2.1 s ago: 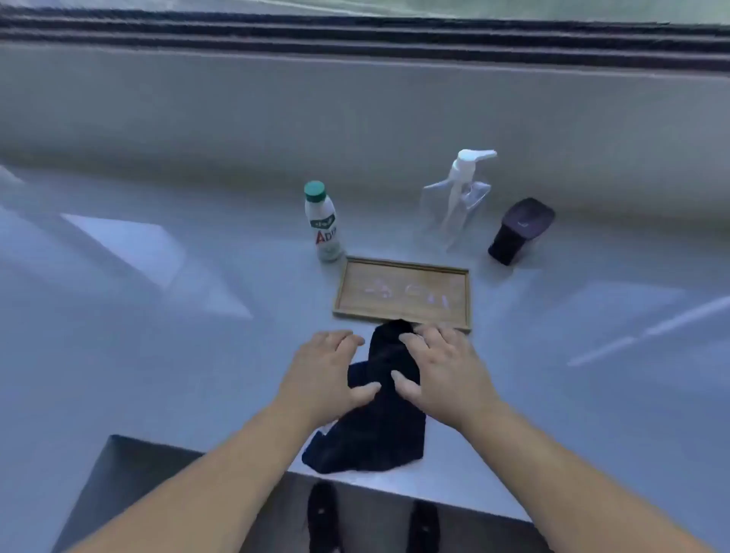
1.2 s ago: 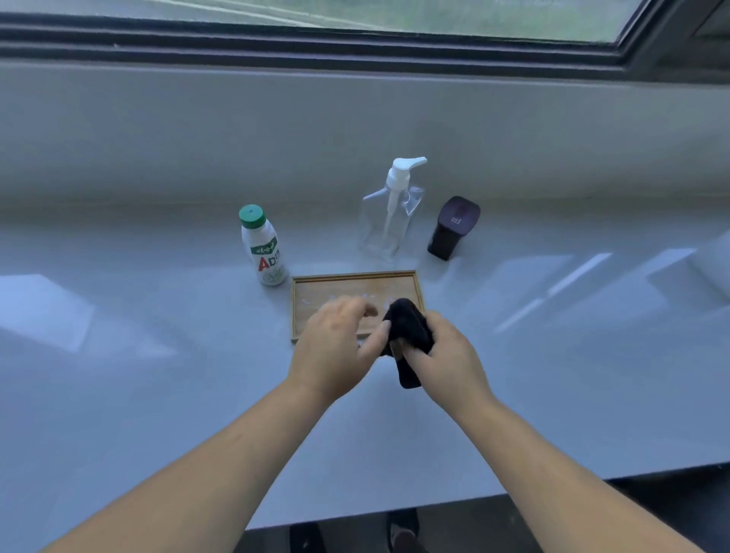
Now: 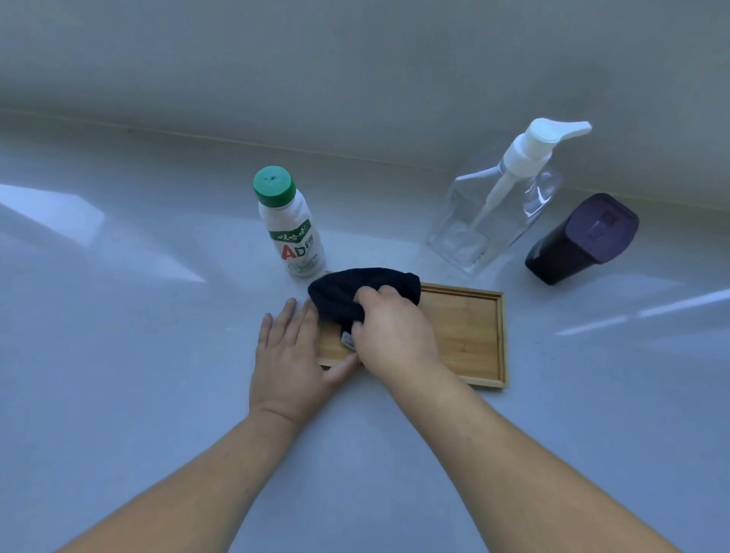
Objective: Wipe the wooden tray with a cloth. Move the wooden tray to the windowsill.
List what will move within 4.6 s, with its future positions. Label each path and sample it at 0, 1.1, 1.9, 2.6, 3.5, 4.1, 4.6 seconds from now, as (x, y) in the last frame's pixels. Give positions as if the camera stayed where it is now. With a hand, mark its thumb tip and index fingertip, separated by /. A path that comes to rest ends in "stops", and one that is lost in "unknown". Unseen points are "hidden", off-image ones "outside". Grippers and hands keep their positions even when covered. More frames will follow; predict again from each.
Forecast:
dark cloth: (356, 294) (462, 321) (438, 316) (365, 309) (390, 448) (400, 499) (395, 497)
wooden tray: (420, 331) (409, 328) (403, 325) (416, 327) (409, 326) stops
left hand: (353, 348)/(312, 303) (370, 359)/(310, 296) (368, 357)/(310, 298) (357, 359)/(312, 302) (364, 427)/(356, 380) (399, 538)/(396, 466) (386, 540)/(373, 474)
right hand: (362, 318)/(362, 306) (461, 349)/(468, 340) (431, 342)/(435, 326) (359, 335)/(363, 319) (420, 508)/(414, 484) outside/(409, 531) (412, 532)/(424, 517)

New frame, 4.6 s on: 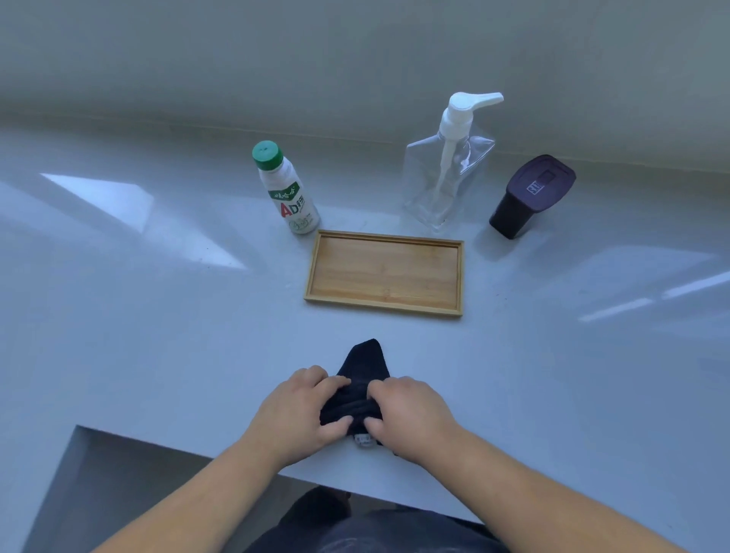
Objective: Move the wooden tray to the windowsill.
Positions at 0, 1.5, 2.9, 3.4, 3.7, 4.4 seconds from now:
dark cloth: (359, 391) (359, 371) stops
wooden tray: (386, 274) (400, 280) (615, 237) (607, 215) (600, 212) (622, 198)
left hand: (350, 418)/(347, 380) (330, 266)/(330, 262) (643, 209)/(632, 203) (622, 188)/(617, 181) (622, 184)/(582, 176) (559, 267)/(528, 240)
right hand: (370, 415)/(381, 406) (482, 247)/(464, 276) outside outside outside (630, 283)/(645, 256)

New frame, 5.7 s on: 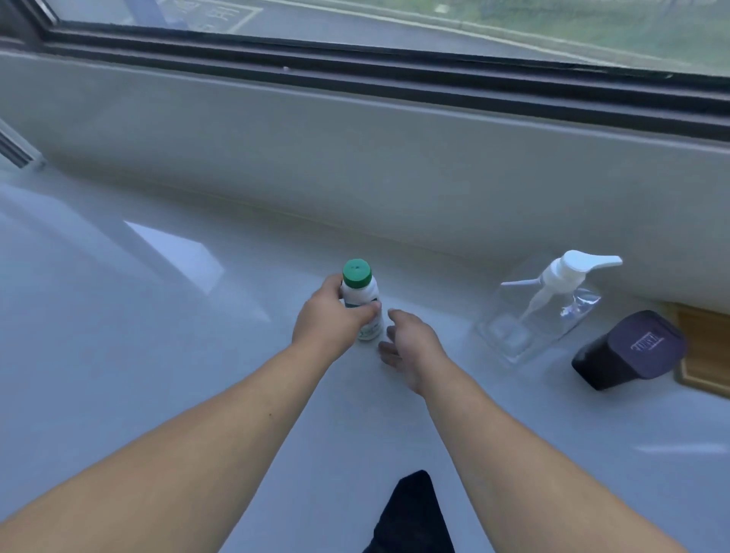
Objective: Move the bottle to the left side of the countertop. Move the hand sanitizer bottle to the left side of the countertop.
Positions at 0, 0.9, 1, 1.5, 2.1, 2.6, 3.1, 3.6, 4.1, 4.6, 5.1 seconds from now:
white bottle with green cap: (362, 300) outside outside hidden hidden outside stops
left hand: (375, 302)/(356, 284) outside outside unknown
right hand: (390, 315)/(384, 322) outside outside unknown

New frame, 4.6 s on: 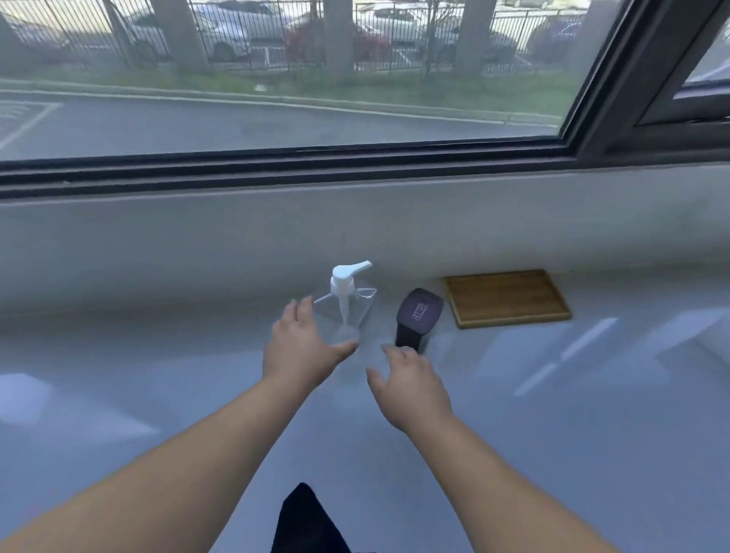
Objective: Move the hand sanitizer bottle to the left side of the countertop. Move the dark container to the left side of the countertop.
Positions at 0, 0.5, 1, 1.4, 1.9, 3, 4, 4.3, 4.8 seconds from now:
clear hand sanitizer pump bottle: (344, 310) (346, 314) (79, 451) hidden hidden hidden hidden hidden hidden
left hand: (356, 339)/(305, 295) (363, 320)/(312, 282) (101, 469)/outside unknown
right hand: (372, 368)/(387, 348) (368, 339)/(369, 334) (166, 452)/(154, 459) outside unknown

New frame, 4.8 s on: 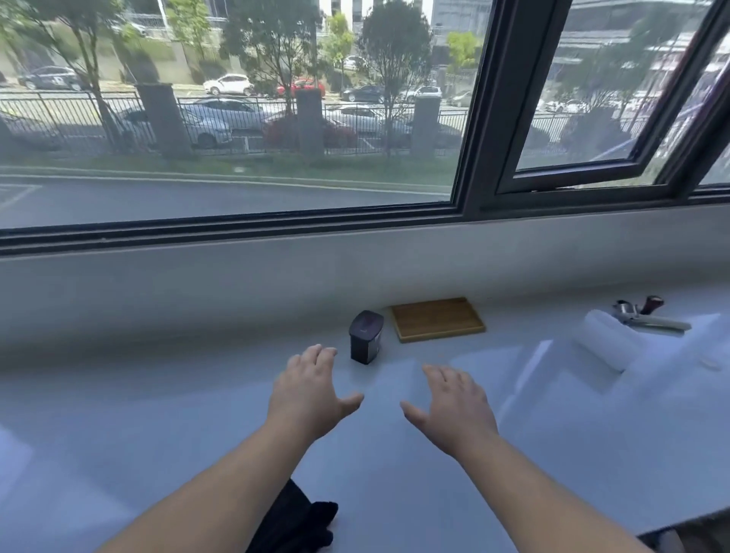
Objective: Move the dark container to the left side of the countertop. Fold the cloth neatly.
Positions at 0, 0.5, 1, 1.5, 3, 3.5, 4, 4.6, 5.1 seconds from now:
dark container with purple lid: (366, 336) (366, 336) (371, 331) (298, 338) hidden hidden hidden hidden hidden
left hand: (362, 388)/(331, 344) (370, 347)/(346, 311) (380, 332)/(365, 319) (306, 342)/(284, 321) unknown
right hand: (405, 398)/(427, 365) (383, 356)/(399, 332) (385, 337)/(386, 341) (308, 346)/(298, 352) unknown

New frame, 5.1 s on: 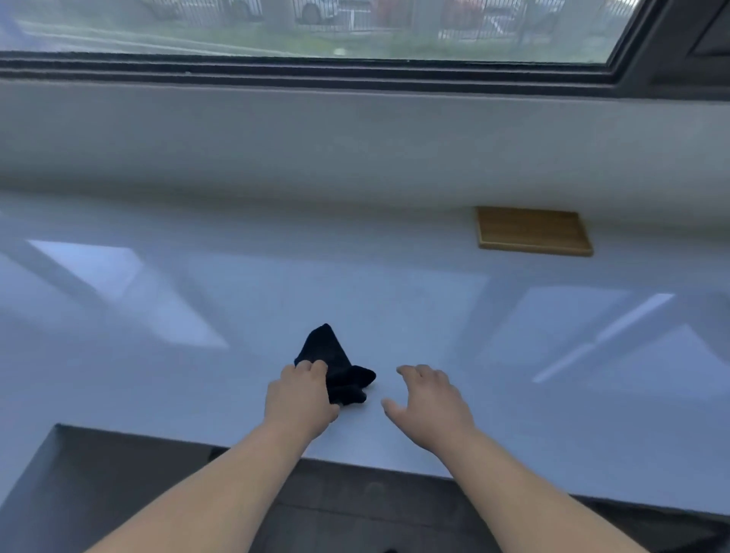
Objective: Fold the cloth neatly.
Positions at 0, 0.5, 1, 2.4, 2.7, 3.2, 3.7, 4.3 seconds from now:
dark cloth: (334, 367) (345, 294) (347, 228) (345, 214) (339, 209) (318, 181) (331, 216) (345, 234)
left hand: (338, 399)/(322, 374) (323, 269)/(323, 274) (326, 205)/(327, 218) (296, 171)/(293, 154) (283, 161)/(285, 144) (293, 88)/(294, 66) (266, 177)/(272, 165) (270, 186)/(264, 202)
right hand: (387, 398)/(402, 368) (350, 301)/(357, 315) (350, 224)/(350, 220) (381, 185)/(361, 182) (399, 187)/(400, 180) (338, 197)/(324, 201) (403, 191)/(401, 168) (412, 204)/(412, 218)

